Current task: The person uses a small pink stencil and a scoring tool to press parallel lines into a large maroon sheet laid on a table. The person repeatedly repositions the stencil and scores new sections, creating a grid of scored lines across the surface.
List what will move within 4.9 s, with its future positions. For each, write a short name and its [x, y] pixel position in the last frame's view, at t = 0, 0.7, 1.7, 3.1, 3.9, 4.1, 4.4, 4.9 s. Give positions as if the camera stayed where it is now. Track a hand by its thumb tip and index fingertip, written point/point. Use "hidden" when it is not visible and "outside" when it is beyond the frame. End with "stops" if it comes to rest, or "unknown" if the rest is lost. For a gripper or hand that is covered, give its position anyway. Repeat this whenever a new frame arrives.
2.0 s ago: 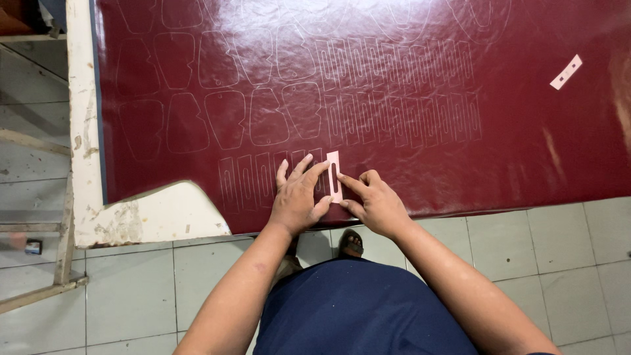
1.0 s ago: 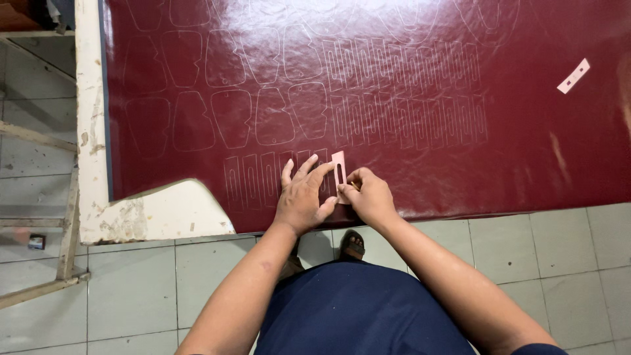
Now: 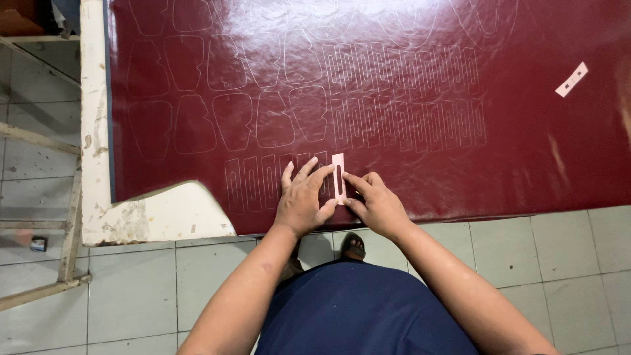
left hand: [335, 202]/[332, 167] [336, 201]/[332, 167] [335, 203]/[333, 168] [319, 195]/[332, 169] [338, 207]/[336, 186] [337, 207]/[336, 186] [335, 207]/[335, 177] [335, 206]/[328, 176]

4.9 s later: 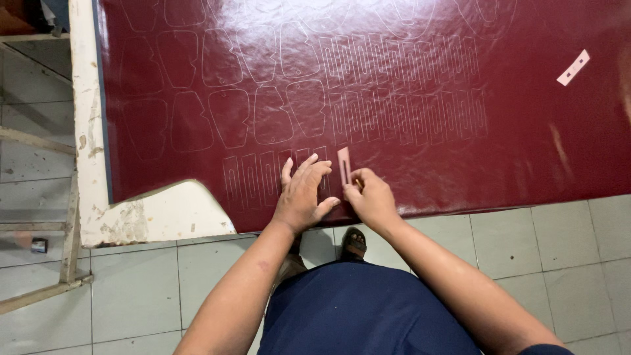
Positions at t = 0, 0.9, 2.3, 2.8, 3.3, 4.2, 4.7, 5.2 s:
thin scoring tool: [359, 183] hidden hidden hidden hidden hidden hidden [349, 150]
left hand: [336, 201]/[328, 170] [339, 199]/[335, 172] [338, 200]/[327, 157] [329, 190]/[329, 161] [336, 200]/[336, 179] [332, 199]/[336, 179] [332, 198]/[338, 177] [340, 197]/[343, 183]
right hand: [346, 185]/[352, 177] [348, 197]/[347, 175] [348, 204]/[345, 175] [349, 202]/[346, 174] [347, 202]/[345, 175] [334, 165]/[338, 165] [334, 145]/[337, 143] [347, 147]/[351, 144]

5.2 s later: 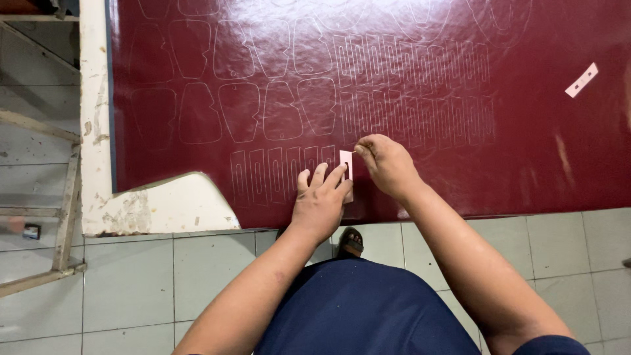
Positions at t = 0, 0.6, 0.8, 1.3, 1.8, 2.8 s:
thin scoring tool: [358, 151] [359, 202] [354, 203] [351, 189] [357, 187] [358, 178]
left hand: [346, 198]/[350, 184] [342, 196]/[345, 184] [342, 196]/[344, 187] [347, 200]/[344, 180] [347, 200]/[344, 168] [347, 201]/[342, 166]
right hand: [357, 147]/[360, 145] [363, 204]/[363, 199] [357, 207]/[357, 202] [353, 194]/[351, 189] [356, 189]/[357, 183] [354, 179]/[356, 177]

